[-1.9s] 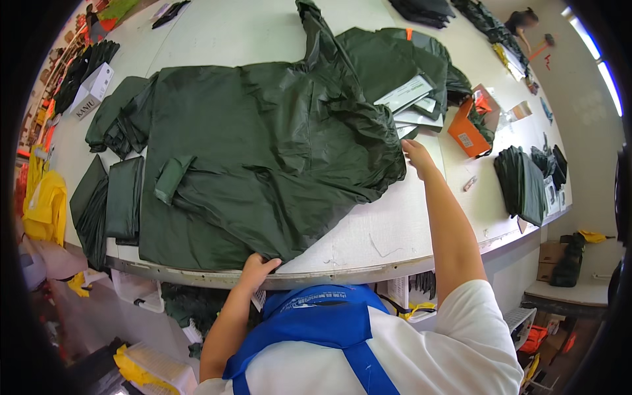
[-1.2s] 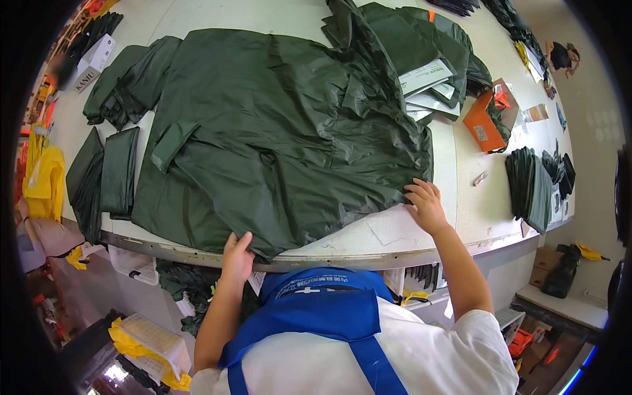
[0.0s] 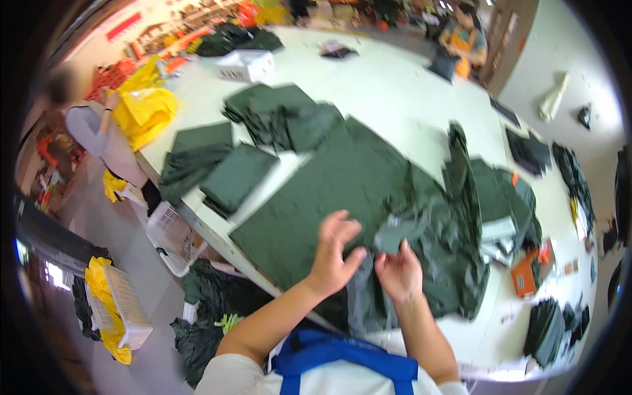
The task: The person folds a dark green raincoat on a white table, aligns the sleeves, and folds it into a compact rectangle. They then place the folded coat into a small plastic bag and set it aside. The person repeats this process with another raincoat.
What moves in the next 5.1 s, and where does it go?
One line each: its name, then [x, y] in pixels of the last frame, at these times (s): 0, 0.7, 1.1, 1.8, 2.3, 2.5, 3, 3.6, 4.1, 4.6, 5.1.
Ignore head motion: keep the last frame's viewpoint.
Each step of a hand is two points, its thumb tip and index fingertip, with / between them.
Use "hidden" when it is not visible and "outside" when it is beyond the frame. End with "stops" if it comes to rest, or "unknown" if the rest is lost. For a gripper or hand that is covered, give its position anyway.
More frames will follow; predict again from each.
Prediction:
dark green raincoat: [370, 227] [385, 237] [384, 235] [362, 232] [363, 231] [361, 230] [352, 231] [346, 230] [356, 244] [352, 248] [356, 251]
left hand: [359, 247]/[355, 224] [387, 281]/[390, 246] [385, 308]/[380, 302] [351, 277]/[356, 267] [348, 291]/[354, 284] [341, 281]/[349, 271] [246, 230]/[264, 206] [271, 199]/[268, 202] [261, 225]/[266, 231] [251, 247]/[257, 247] [258, 255]/[263, 249]
right hand: [407, 239]/[398, 235] [427, 268]/[411, 259] [450, 280]/[417, 267] [384, 304]/[398, 301] [406, 290]/[414, 285] [417, 283]/[421, 283] [340, 332]/[349, 301] [363, 344]/[351, 325] [440, 309]/[447, 290] [437, 297]/[448, 284] unknown

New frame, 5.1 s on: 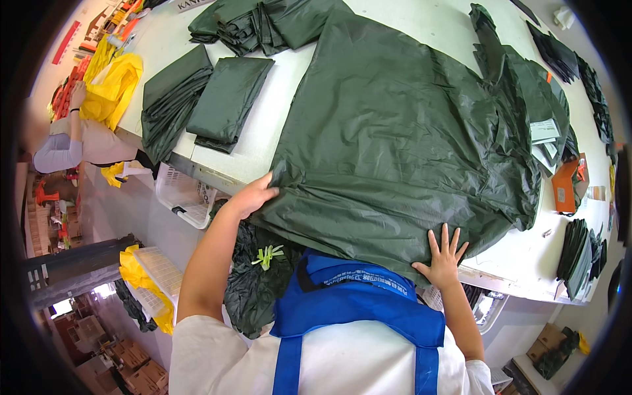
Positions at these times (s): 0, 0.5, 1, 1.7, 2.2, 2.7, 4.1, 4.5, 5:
dark green raincoat: [395, 153] [392, 155] [410, 149] [405, 147] [409, 134] [413, 136] [421, 143] [423, 145] [415, 156]
left hand: [277, 184]/[281, 173] [276, 158]/[271, 143] [283, 235]/[293, 199] [258, 210]/[264, 199] [287, 147]/[284, 151] [287, 155]/[277, 159] [377, 98]/[377, 75] [472, 148]/[478, 129] [447, 176]/[457, 165]

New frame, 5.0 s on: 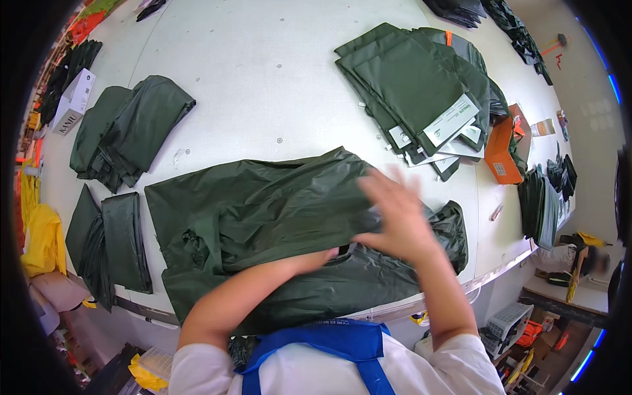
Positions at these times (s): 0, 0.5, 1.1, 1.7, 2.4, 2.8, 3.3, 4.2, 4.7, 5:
dark green raincoat: [301, 232] [315, 243] [304, 232] [282, 252] [315, 258] [333, 245] [311, 254] [296, 265] [294, 263] [289, 261]
small thread snips: [496, 212] [496, 212] [496, 212] [496, 212] [496, 212] [500, 214] [486, 232] [370, 334] [441, 252] [460, 221]
left hand: [336, 251]/[346, 230] [243, 198]/[234, 192] [346, 146]/[338, 143] [219, 267]/[210, 261] [319, 317]/[314, 309] [334, 325]/[341, 310] [338, 332]/[349, 308] [325, 342]/[323, 335] [329, 349]/[323, 335] [329, 340]/[331, 319]
right hand: [363, 238]/[366, 181] [435, 226]/[435, 218] [390, 236]/[386, 232] [321, 268]/[321, 238] [347, 309]/[346, 271] [491, 214]/[499, 207] [463, 231]/[464, 220] [371, 337]/[371, 314] [431, 237]/[427, 226] [451, 199]/[470, 184]

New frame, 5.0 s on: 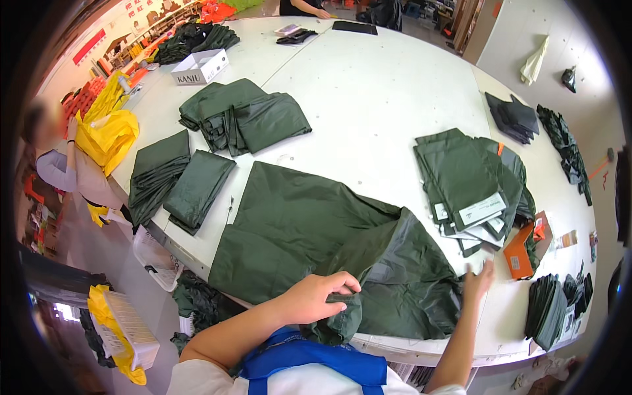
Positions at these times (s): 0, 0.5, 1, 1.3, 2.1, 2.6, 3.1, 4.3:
dark green raincoat: [336, 252] [324, 254] [317, 252] [331, 250] [318, 245] [317, 238] [321, 242] [313, 241]
small thread snips: [467, 277] [489, 269] stops
left hand: [343, 308]/[354, 289] [353, 327]/[369, 316] [317, 263]/[306, 236] [260, 212]/[253, 209] [256, 208]/[249, 204] [266, 174]/[262, 161] [278, 204]/[267, 189] [261, 181]/[261, 161]
right hand: [465, 268]/[483, 259] [376, 269]/[381, 277] [358, 260]/[367, 264] [388, 242]/[404, 226] [395, 215]/[398, 216] [400, 214]/[404, 214] [399, 212]/[402, 213] [405, 210]/[408, 213]

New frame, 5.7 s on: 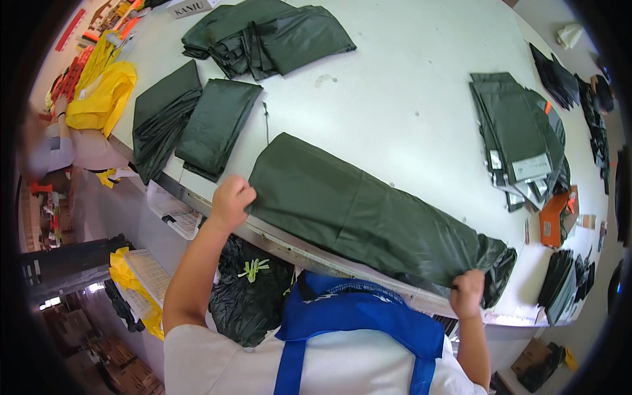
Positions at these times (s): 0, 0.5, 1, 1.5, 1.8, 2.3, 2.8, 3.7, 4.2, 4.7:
dark green raincoat: [375, 217] [413, 240] [418, 238] [428, 238] [405, 233] [430, 237] [413, 227] [401, 223] [398, 222] [395, 220]
left hand: [247, 195]/[250, 192] [306, 211]/[310, 182] stops
right hand: [458, 285]/[458, 281] [468, 271]/[473, 257] [501, 254]/[501, 244] [512, 258]/[514, 254] [510, 253]/[511, 249] [503, 252]/[503, 248] [495, 257]/[499, 245] [424, 270]/[425, 266] [403, 261]/[416, 246] [357, 197]/[380, 181]

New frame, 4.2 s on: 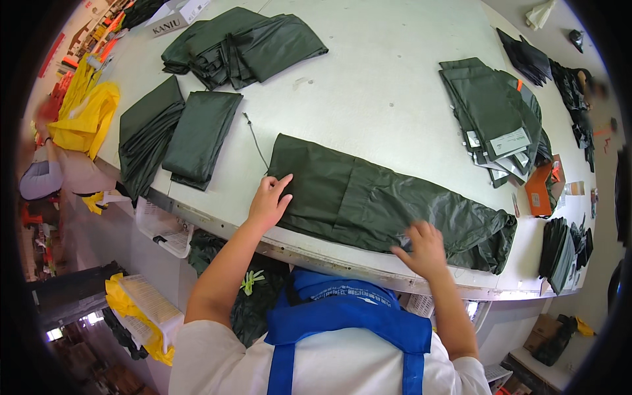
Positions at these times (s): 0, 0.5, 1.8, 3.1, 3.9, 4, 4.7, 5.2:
dark green raincoat: [385, 205] [383, 204] [453, 220] [499, 227] [499, 227] [499, 227] [480, 229] [514, 220]
folded dark green rain pants: [201, 137] [201, 137] [201, 137] [269, 189] [411, 191] [421, 206] [434, 207] [428, 209]
left hand: [289, 197]/[290, 177] [275, 194]/[262, 177] [399, 244]/[399, 214] [234, 189]/[221, 178] [352, 195]/[339, 168] [380, 206]/[367, 179] [441, 249]/[463, 231] [463, 239]/[469, 221]
right hand: [397, 247]/[407, 230] [342, 189]/[363, 172] [440, 193]/[440, 193] [386, 217]/[400, 181] [465, 205]/[462, 196] [465, 217]/[470, 212] [510, 239]/[516, 242] [531, 232]/[538, 211]

